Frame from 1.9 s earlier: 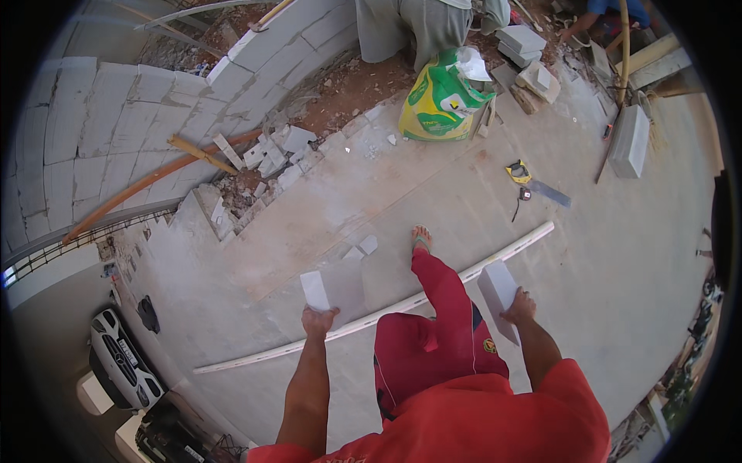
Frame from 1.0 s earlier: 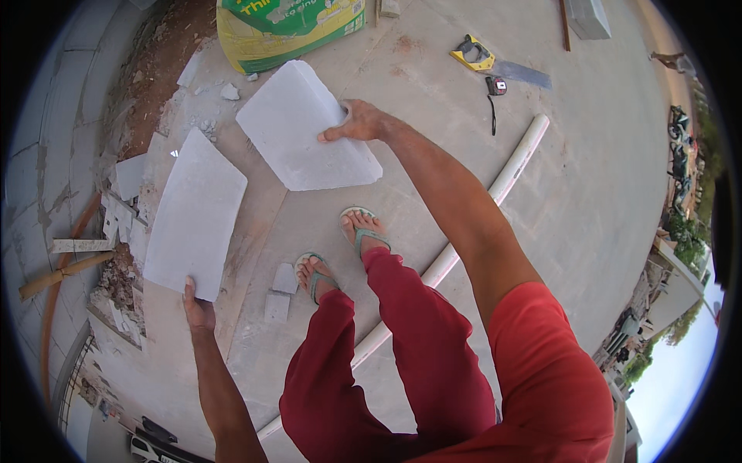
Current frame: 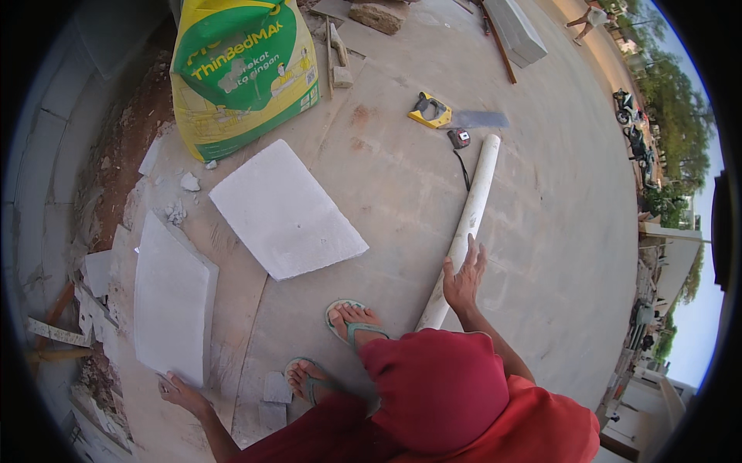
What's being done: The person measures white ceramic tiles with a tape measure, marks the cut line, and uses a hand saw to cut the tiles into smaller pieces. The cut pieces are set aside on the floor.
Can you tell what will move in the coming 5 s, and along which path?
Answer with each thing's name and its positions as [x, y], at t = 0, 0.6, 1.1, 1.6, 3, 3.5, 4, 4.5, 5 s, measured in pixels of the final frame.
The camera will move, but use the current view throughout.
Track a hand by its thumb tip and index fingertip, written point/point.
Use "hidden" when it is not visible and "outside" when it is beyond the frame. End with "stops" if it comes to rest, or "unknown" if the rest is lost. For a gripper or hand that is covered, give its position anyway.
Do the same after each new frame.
tape measure with wrist strap: [459, 138] [461, 136] [454, 147] [189, 347] [182, 396] [145, 381] [145, 380] [143, 374] [144, 371]
left hand: [168, 371]/[158, 376] [153, 415]/[137, 409] [151, 375]/[142, 366] [162, 347]/[167, 307] [188, 386]/[183, 376] [145, 358]/[151, 369] [143, 357]/[149, 366] [141, 356]/[148, 361] [142, 354]/[147, 357]
right hand: [452, 260]/[474, 239] [454, 145]/[469, 122] [441, 148]/[456, 135] [212, 366]/[181, 319] [176, 360]/[187, 359] [142, 284]/[140, 273] [148, 282]/[140, 276] [146, 284]/[144, 277] [144, 278]/[139, 272]

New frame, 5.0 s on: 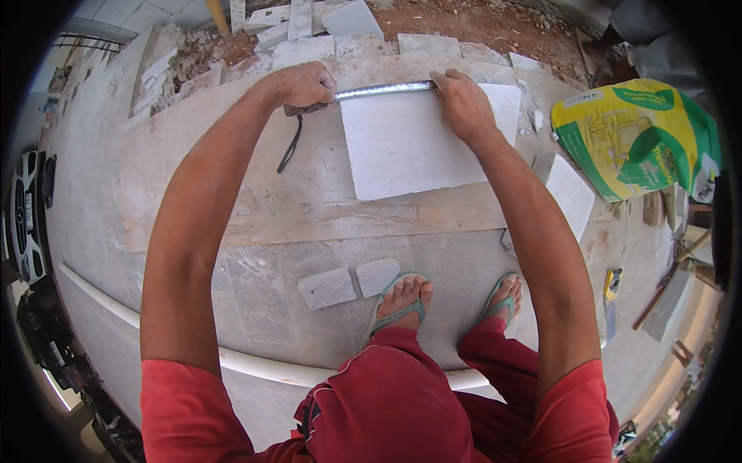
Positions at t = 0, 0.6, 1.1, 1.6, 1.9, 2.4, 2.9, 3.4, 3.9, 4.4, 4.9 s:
tape measure with wrist strap: [305, 108] [308, 107] [310, 106] [304, 119] [310, 117] [313, 120] [309, 121] [311, 128] [325, 170] [346, 216] [375, 268]
left hand: [330, 99]/[326, 108] [331, 100]/[328, 107] [333, 99]/[327, 105] [329, 108]/[323, 116] [331, 109]/[325, 116] [331, 111]/[327, 118] [330, 112]/[328, 118] [328, 120]/[324, 127] [339, 161]/[335, 165] [354, 218]/[345, 221] [383, 263]/[375, 234]
right hand: [442, 88]/[438, 79] [443, 89]/[444, 86] [440, 87]/[439, 88] [442, 95]/[441, 97] [444, 93]/[443, 93] [443, 92]/[440, 92] [441, 92]/[440, 92] [443, 99]/[441, 99] [455, 141]/[452, 138] [466, 207]/[462, 203] [437, 282]/[438, 270]

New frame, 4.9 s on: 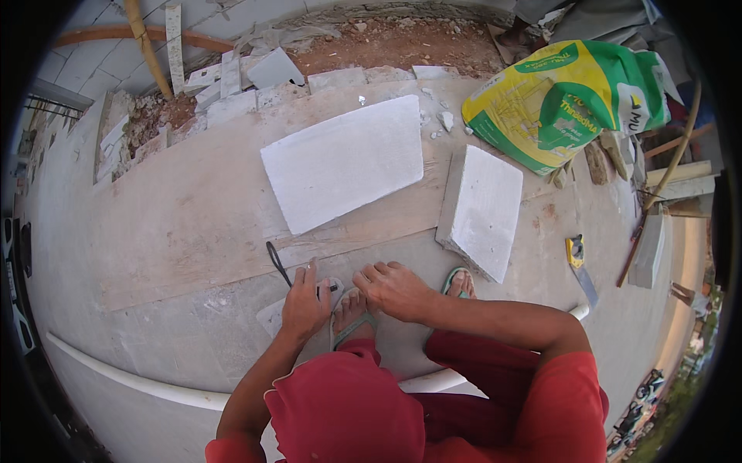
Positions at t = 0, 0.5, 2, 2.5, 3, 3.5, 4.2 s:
long white block: [345, 163] [345, 163] [345, 163] [348, 156] [346, 154] [381, 160] [375, 157]
tape measure with wrist strap: [318, 289] [265, 273] [263, 285] [263, 285] [263, 285] [263, 285] hidden
hand saw with yellow handle: [580, 267] [580, 267] [668, 247] [439, 200] [464, 183] [463, 212] [426, 209]
left hand: [325, 284]/[312, 260] [258, 264]/[250, 241] [323, 142]/[306, 109] [319, 136]/[297, 127] [317, 130]/[293, 124] [339, 151]/[321, 126] [354, 115]/[339, 124]
right hand: [376, 289]/[374, 279] [552, 255]/[557, 256] unknown

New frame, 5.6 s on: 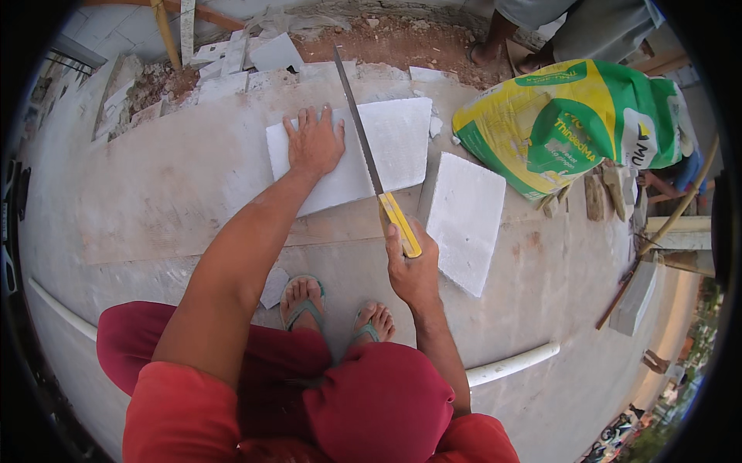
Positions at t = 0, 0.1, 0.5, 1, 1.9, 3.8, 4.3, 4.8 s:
hand saw with yellow handle: [373, 176] [375, 199] [373, 184] [376, 210] [381, 227] [386, 234] [380, 212] [377, 199]
left hand: [337, 124]/[322, 109] [335, 125]/[321, 111] [334, 125]/[322, 111] [334, 125]/[323, 112] [336, 123]/[324, 113] [349, 115]/[334, 95] [349, 116]/[335, 96] [343, 112]/[330, 92]
right hand: [391, 235]/[392, 226] [397, 262]/[399, 251] [394, 249]/[395, 244] [396, 273]/[398, 265] [398, 291]/[399, 279] [397, 292]/[401, 279] [392, 274]/[396, 263] [389, 265]/[393, 248]

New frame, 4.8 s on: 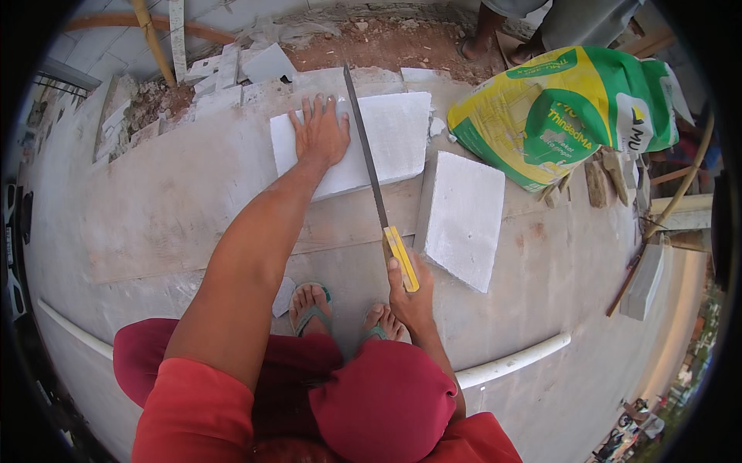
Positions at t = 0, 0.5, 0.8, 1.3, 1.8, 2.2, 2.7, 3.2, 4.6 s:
hand saw with yellow handle: [379, 203] [381, 212] [379, 186] [381, 177] [379, 180] [381, 179] [380, 186] [380, 180] [380, 177]
right hand: [395, 266]/[398, 250] [399, 278]/[400, 271] [396, 249]/[401, 249] [395, 240]/[399, 244] [394, 244]/[396, 243] [396, 239]/[400, 241] [391, 249]/[397, 246] [393, 245]/[396, 246] [392, 240]/[395, 243]

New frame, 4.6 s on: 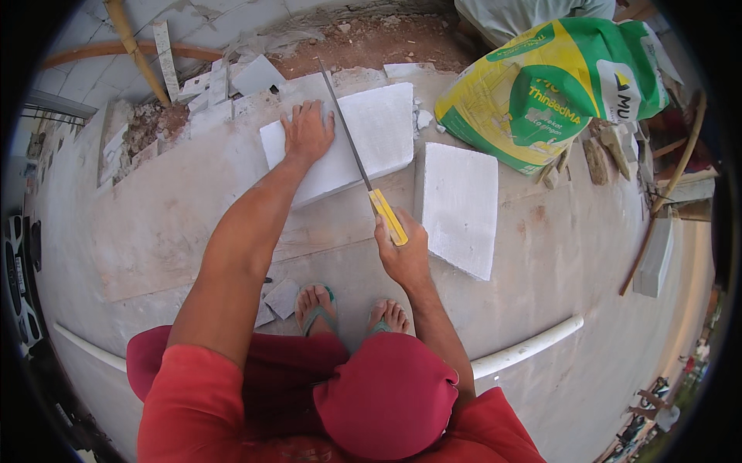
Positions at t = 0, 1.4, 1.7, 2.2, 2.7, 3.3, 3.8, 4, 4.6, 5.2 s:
hand saw with yellow handle: [364, 175] [370, 215] [364, 180] [362, 174] [363, 170] [377, 227] [384, 243] [370, 210] [362, 180] [364, 176]
left hand: [329, 118]/[317, 107] [313, 121]/[289, 115] [317, 121]/[293, 117] [313, 118]/[289, 114] [314, 117]/[292, 113] [314, 118]/[291, 112] [315, 120]/[295, 112] [316, 118]/[298, 109] [316, 117]/[300, 110] [328, 115]/[316, 104]
right hand: [382, 235]/[386, 238] [394, 275]/[398, 270] [381, 236]/[387, 231] [376, 233]/[382, 225] [380, 230]/[386, 234] [396, 284]/[401, 281] [399, 298]/[404, 292] [385, 263]/[393, 262] [373, 226]/[380, 228] [381, 231]/[388, 226]

